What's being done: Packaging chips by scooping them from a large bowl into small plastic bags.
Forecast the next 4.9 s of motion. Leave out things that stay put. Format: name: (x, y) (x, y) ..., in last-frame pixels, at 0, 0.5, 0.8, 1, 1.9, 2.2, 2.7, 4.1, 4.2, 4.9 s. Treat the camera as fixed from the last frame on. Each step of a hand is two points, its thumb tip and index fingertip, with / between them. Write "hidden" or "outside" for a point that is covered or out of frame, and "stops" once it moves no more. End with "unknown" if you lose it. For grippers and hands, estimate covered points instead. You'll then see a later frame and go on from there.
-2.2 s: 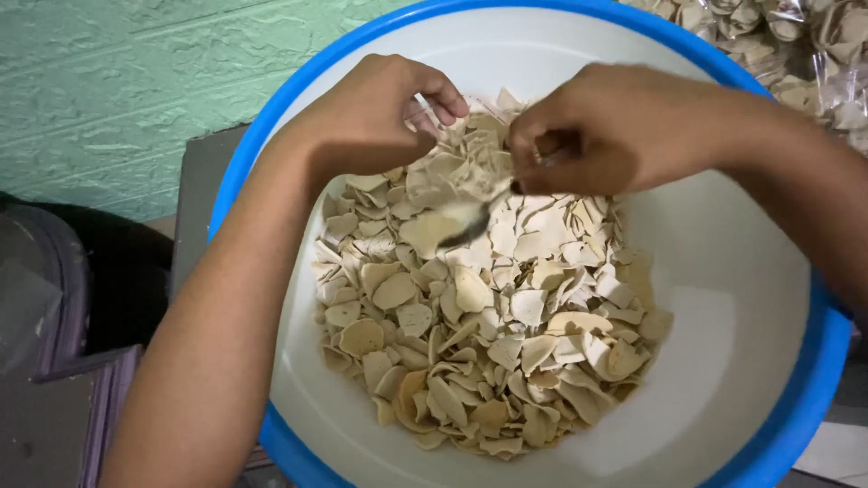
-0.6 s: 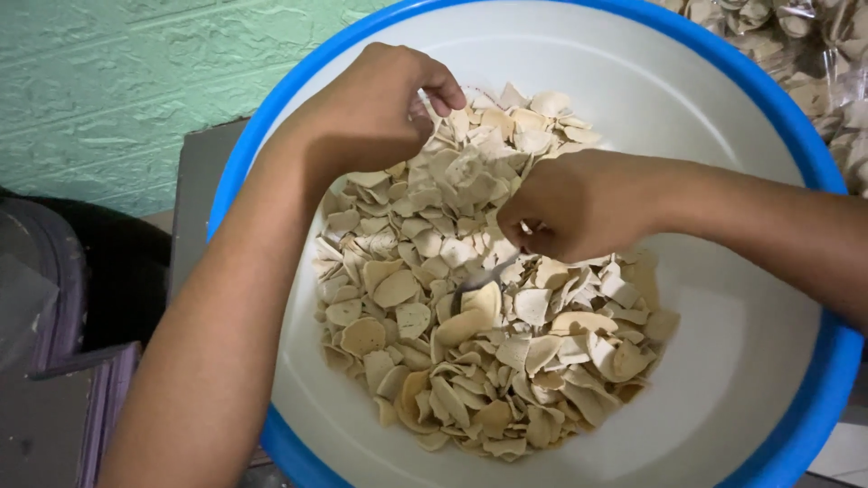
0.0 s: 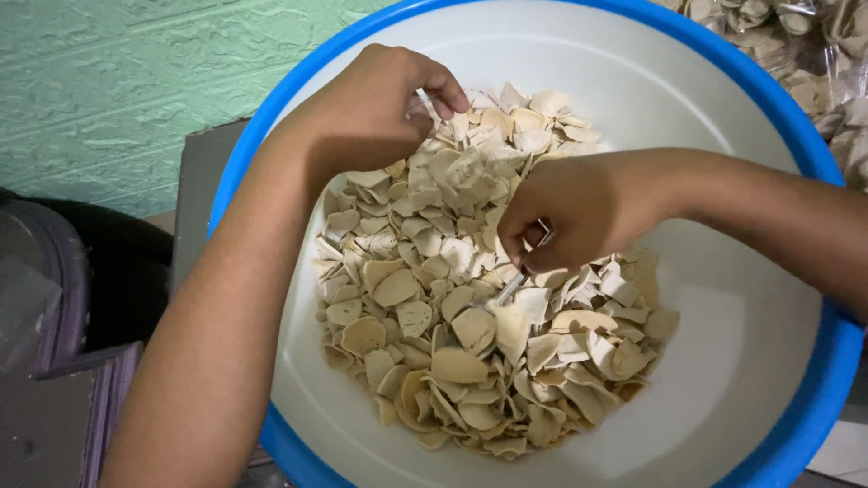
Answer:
metal spoon: (502, 296) (494, 173) (490, 139) (487, 189) (525, 296) (516, 298) (499, 255) (548, 225) (551, 241) (551, 259)
small clear plastic bag of chips: (458, 163) (461, 148) (463, 159) (461, 155) (455, 158) (457, 158) (456, 160) (449, 168) (447, 163) (476, 197)
left hand: (409, 110)/(459, 117) (406, 117)/(476, 114) (425, 103)/(471, 109) (424, 119)/(464, 110) (404, 117)/(456, 108) (404, 118)/(457, 111) (409, 114)/(458, 113) (405, 134)/(434, 142) (401, 147)/(449, 139) (428, 177)/(484, 166)
right hand: (529, 262)/(542, 281) (544, 143)/(559, 158) (546, 120)/(558, 139) (546, 150)/(577, 179) (541, 270)/(544, 289) (536, 273)/(540, 291) (536, 220)/(549, 241) (620, 157)/(603, 188) (607, 199)/(603, 211) (596, 196)/(603, 222)

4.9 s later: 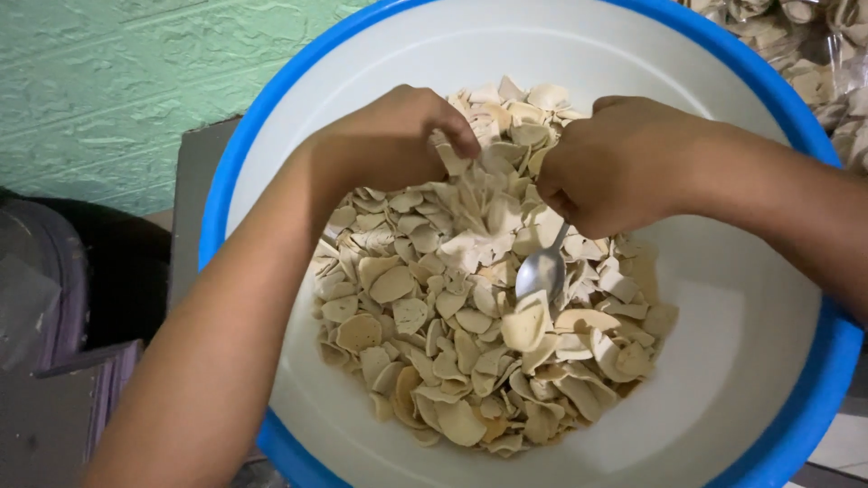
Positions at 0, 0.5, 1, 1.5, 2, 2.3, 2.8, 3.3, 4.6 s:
metal spoon: (551, 253) (527, 301) (514, 181) (486, 173) (516, 232) (491, 267) (524, 304) (514, 313) (454, 199)
small clear plastic bag of chips: (475, 192) (476, 189) (476, 169) (476, 184) (473, 181) (466, 178) (469, 179) (471, 181) (451, 157)
left hand: (426, 172)/(483, 161) (430, 154)/(476, 149) (423, 136)/(476, 150) (447, 142)/(481, 147) (432, 146)/(477, 147) (418, 144)/(475, 143) (421, 147)/(475, 144) (420, 144)/(475, 144) (432, 103)/(467, 25)
right hand: (596, 189)/(603, 216) (549, 253)/(562, 276) (555, 165)/(578, 163) (548, 149)/(564, 166) (567, 185)/(570, 206) (531, 240)/(528, 244) (533, 283)/(528, 295) (537, 275)/(543, 289) (508, 177)/(504, 176)

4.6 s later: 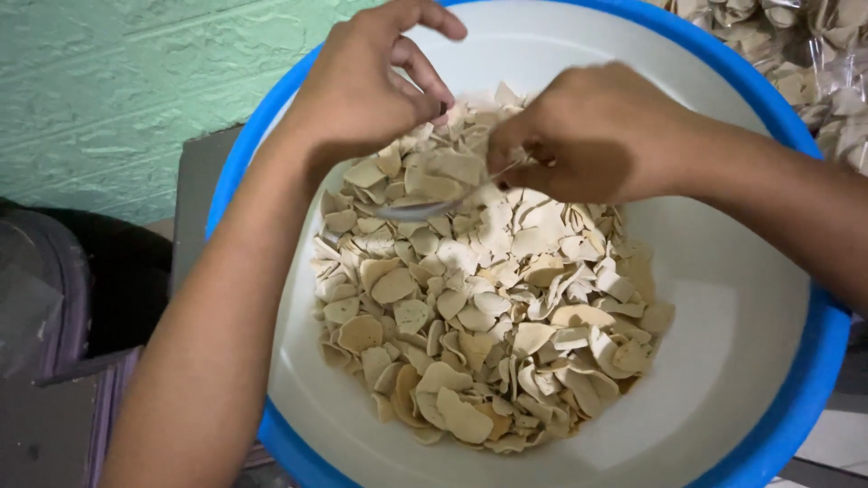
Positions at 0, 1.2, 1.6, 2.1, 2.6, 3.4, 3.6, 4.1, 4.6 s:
metal spoon: (450, 203) hidden outside (844, 34) outside (813, 40) outside outside outside
small clear plastic bag of chips: (448, 163) outside (811, 112) (785, 142) (785, 142) (786, 140) (792, 107) (569, 54) (380, 62)
left hand: (428, 111)/(461, 36) (386, 54)/(379, 14) (351, 101)/(326, 44) (350, 102)/(327, 41) (346, 108)/(328, 45) (358, 104)/(335, 44) (369, 105)/(345, 46) (491, 76)/outside (421, 84)/(367, 2)
right hand: (503, 181)/(499, 180) outside outside (825, 91)/(823, 64) (865, 85)/outside (784, 101)/(775, 118) (823, 73)/(811, 78) outside outside

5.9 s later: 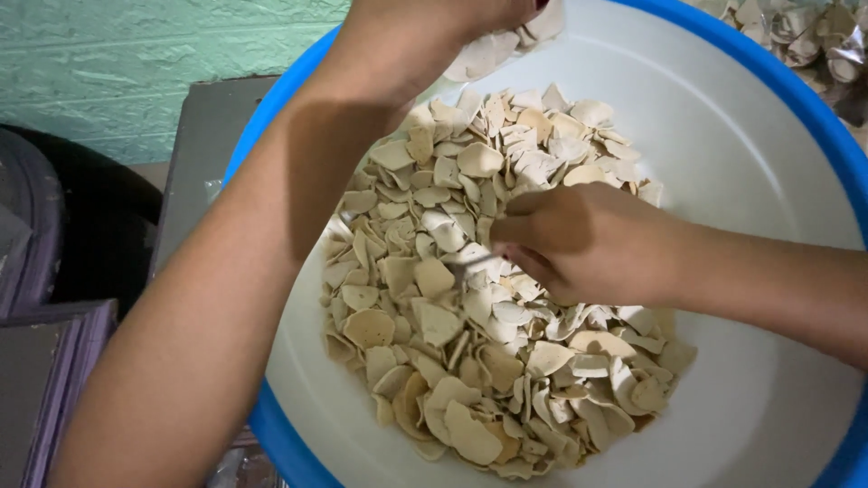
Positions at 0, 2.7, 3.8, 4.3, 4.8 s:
metal spoon: (464, 267) hidden hidden (828, 122) outside
small clear plastic bag of chips: (499, 38) (525, 43) (866, 166) (790, 213) (787, 218)
left hand: (534, 11)/outside (551, 59)/outside (407, 124)/(367, 5) (405, 128)/(365, 11) (400, 131)/(359, 13)
right hand: (507, 254)/(501, 265) outside/(703, 4) outside (842, 167)/(822, 174) outside

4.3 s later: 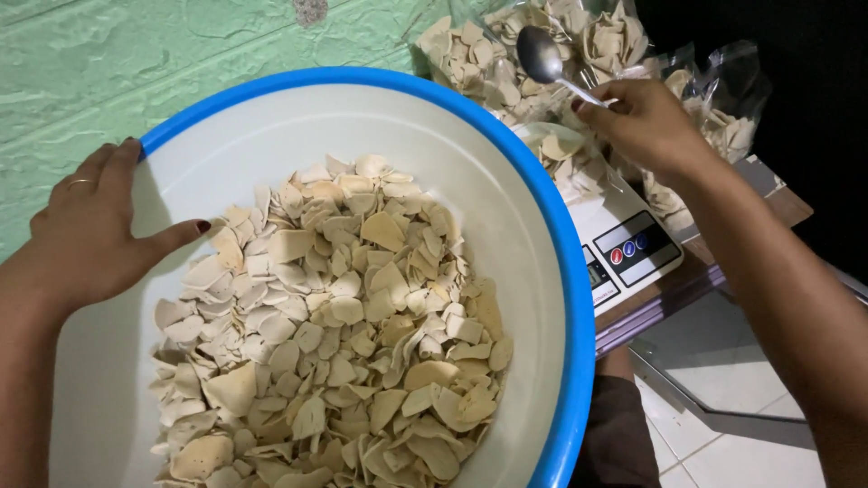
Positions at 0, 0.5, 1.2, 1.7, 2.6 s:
metal spoon: (559, 79) (591, 47) (574, 92) outside (567, 23)
small clear plastic bag of chips: (567, 160) (568, 164) (570, 160) (533, 42) (479, 60)
right hand: (584, 109)/(581, 118) (611, 81)/(601, 93) (585, 133)/(586, 157) (572, 8)/(567, 27) (556, 96)/(556, 164)

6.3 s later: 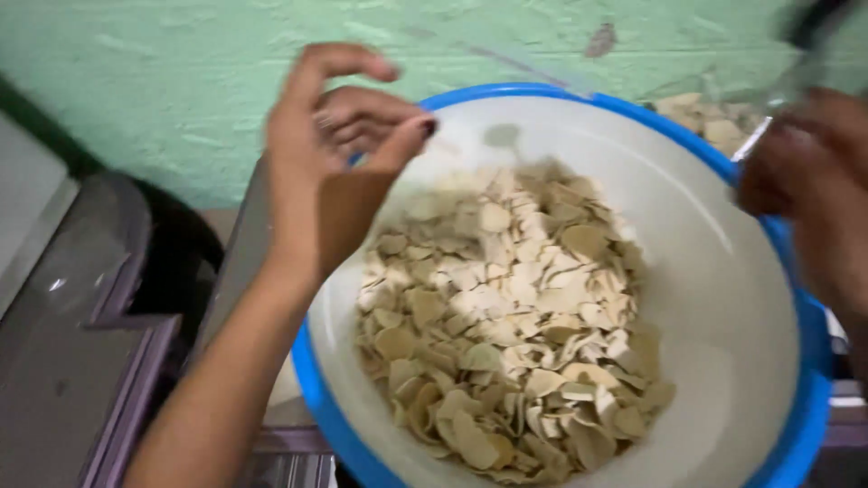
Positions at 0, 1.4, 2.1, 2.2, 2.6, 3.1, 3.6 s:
metal spoon: (800, 68) (594, 95) (569, 117) (570, 118) (536, 205) (533, 203) (544, 192)
empty clear plastic bag: (495, 75) (568, 177) (568, 165) (570, 166) (559, 189) (563, 176) (544, 168)
left hand: (429, 126)/(388, 83) (537, 147)/(558, 61) (555, 202)/(554, 156) (560, 202)/(562, 163) (537, 197)/(549, 168) (543, 202)/(572, 172) (494, 203)/(520, 165)
right hand: (743, 132)/(749, 147) (620, 105)/(615, 117) (602, 129)/(624, 114) (592, 141)/(623, 127) (574, 185)/(555, 174) (562, 209)/(542, 158) (575, 212)/(554, 130)

